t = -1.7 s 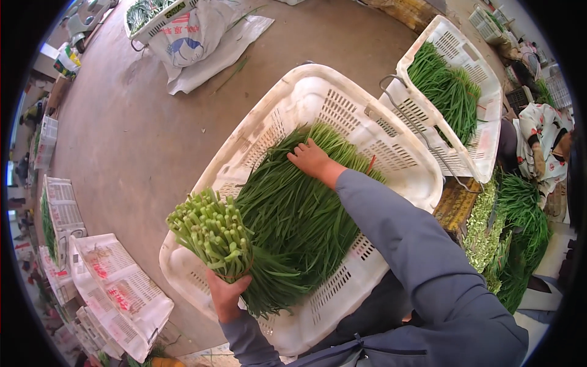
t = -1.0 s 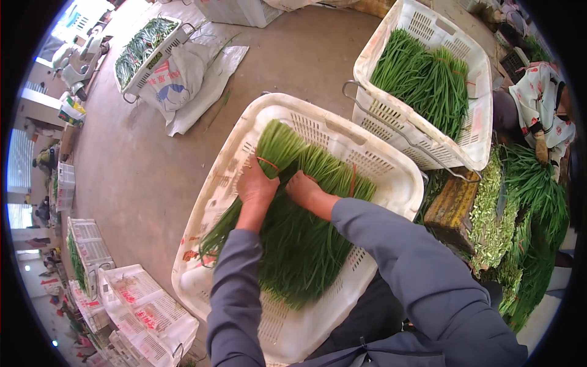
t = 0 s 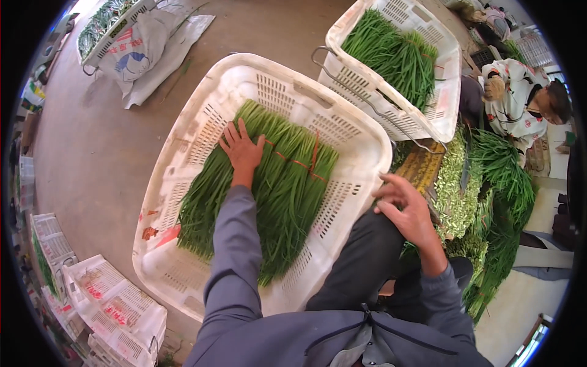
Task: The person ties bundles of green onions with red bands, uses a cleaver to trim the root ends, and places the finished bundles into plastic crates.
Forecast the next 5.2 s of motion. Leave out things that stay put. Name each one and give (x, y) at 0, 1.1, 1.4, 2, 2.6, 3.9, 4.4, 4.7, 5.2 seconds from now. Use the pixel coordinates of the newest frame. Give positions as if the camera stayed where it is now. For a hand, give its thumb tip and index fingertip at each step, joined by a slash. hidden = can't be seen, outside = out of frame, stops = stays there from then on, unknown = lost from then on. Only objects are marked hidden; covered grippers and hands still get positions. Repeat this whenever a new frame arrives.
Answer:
banded green onion bundle: (220, 170) (223, 158) stops
banded green onion bundle: hidden hidden hidden hidden (466, 343) (443, 330) (474, 331) (472, 265) (477, 234)
left hand: (262, 135)/(239, 118) (200, 231)/(186, 230) (181, 229)/(169, 224) (213, 218)/(213, 223) (231, 176)/(226, 175) (386, 302)/(400, 279) (462, 327)/(488, 329) (456, 256)/(468, 222) (438, 215)/(435, 191)
right hand: (379, 205)/(380, 177) (433, 277)/(434, 266) (430, 280)/(430, 271) (422, 288)/(422, 278) (421, 330)/(421, 321) (441, 341)/(437, 338) (483, 319)/(458, 310) (466, 256)/(466, 228) (463, 153)/(462, 150)

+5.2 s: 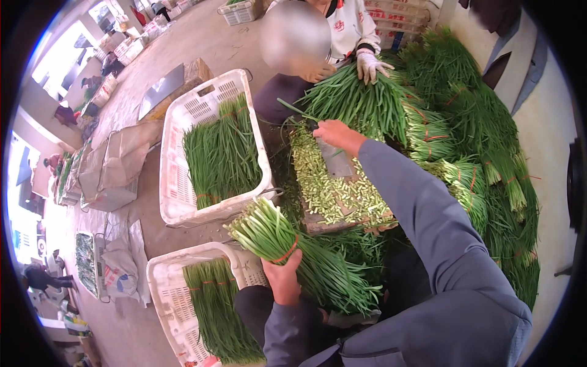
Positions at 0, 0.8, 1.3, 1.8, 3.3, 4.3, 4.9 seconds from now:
banded green onion bundle: (301, 257) (306, 208) (317, 204) (314, 206) (316, 211) (304, 222) (298, 223)
black-handled steel cleaver: (334, 157) (389, 159) (382, 176) (365, 189) (345, 170) (361, 165) (361, 165)
left hand: (296, 251)/(277, 238) (319, 207)/(306, 176) (347, 202)/(325, 169) (344, 200)/(330, 182) (340, 198)/(332, 180) (324, 224)/(309, 191) (332, 218)/(312, 198)
right hand: (320, 139)/(317, 138) (416, 175)/(413, 171) (394, 209)/(400, 208) (383, 216)/(388, 215) (355, 179)/(354, 178) (341, 188)/(343, 181) (347, 185)/(348, 181)

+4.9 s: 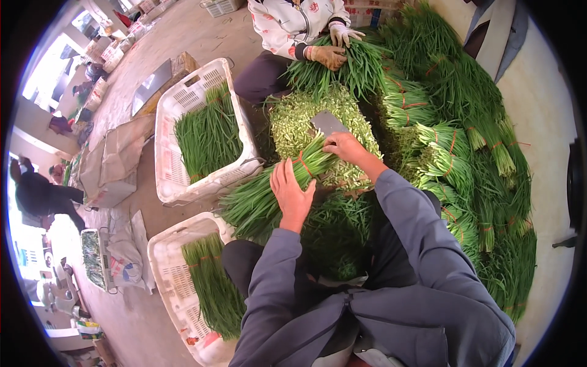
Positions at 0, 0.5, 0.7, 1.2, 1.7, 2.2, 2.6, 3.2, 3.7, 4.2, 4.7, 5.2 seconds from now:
banded green onion bundle: (275, 186) (275, 187) (276, 183) (271, 187) (286, 208) (283, 231) (284, 229) (273, 221) (269, 214) (278, 219) (268, 201) (278, 210)
left hand: (309, 182)/(288, 163) (275, 194)/(294, 199) (277, 191)/(297, 198) (280, 185)/(304, 191) (276, 215)/(292, 196) (286, 235)/(304, 215) (270, 243)/(288, 216) (270, 237)/(289, 213) (278, 233)/(296, 211) (274, 232)/(295, 209) (285, 223)/(305, 206) (282, 224)/(301, 209)
right hand: (322, 151)/(324, 148) (305, 182)/(299, 179) (301, 167)/(300, 166) (308, 169)/(288, 149) (324, 226)/(321, 210) (311, 249)/(309, 241) (361, 216)/(361, 207) (325, 278)/(326, 277) (312, 246)/(317, 239) (338, 269)/(339, 266) (322, 253)/(321, 242) (328, 249)/(329, 245)

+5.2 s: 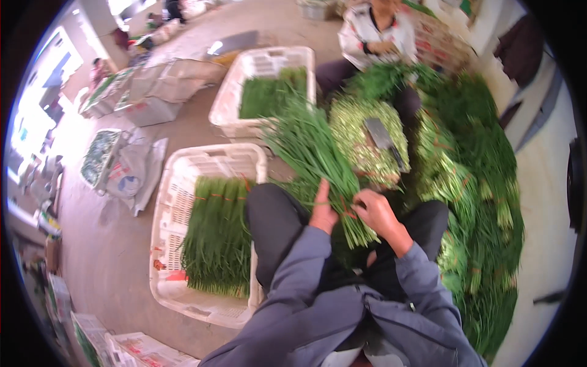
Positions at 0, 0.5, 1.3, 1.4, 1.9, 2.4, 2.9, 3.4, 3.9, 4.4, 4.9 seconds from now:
banded green onion bundle: (321, 165) (321, 172) (321, 173) (324, 171) (326, 175) (322, 179) (327, 167) (336, 181) (339, 187) (349, 188) (329, 180)
left hand: (320, 177)/(339, 174) (313, 175)/(334, 168) (310, 175)/(331, 168) (313, 175)/(333, 169) (315, 175)/(334, 170) (307, 178)/(326, 170) (305, 175)/(332, 166) (333, 187)/(337, 178) (330, 184)/(342, 181) (338, 196)/(348, 191) (311, 182)/(332, 178)
right hand: (354, 206)/(357, 201) (371, 198)/(375, 192) (354, 184)/(354, 179) (348, 185)/(349, 178) (375, 191)/(376, 193) (383, 182)/(383, 185) (342, 220)/(344, 203) (359, 175)/(365, 173) (375, 165)/(377, 164) (392, 129)/(395, 130) (356, 198)/(353, 200)

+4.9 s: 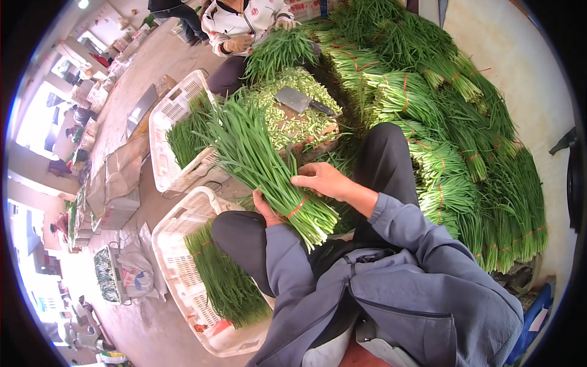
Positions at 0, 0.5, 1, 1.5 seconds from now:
single loose green onion leaf: hidden (327, 149) (335, 186) (326, 199)
right hand: (296, 177)/(299, 178) (316, 168)/(315, 170) (314, 167)/(313, 168) (302, 184)/(304, 182)

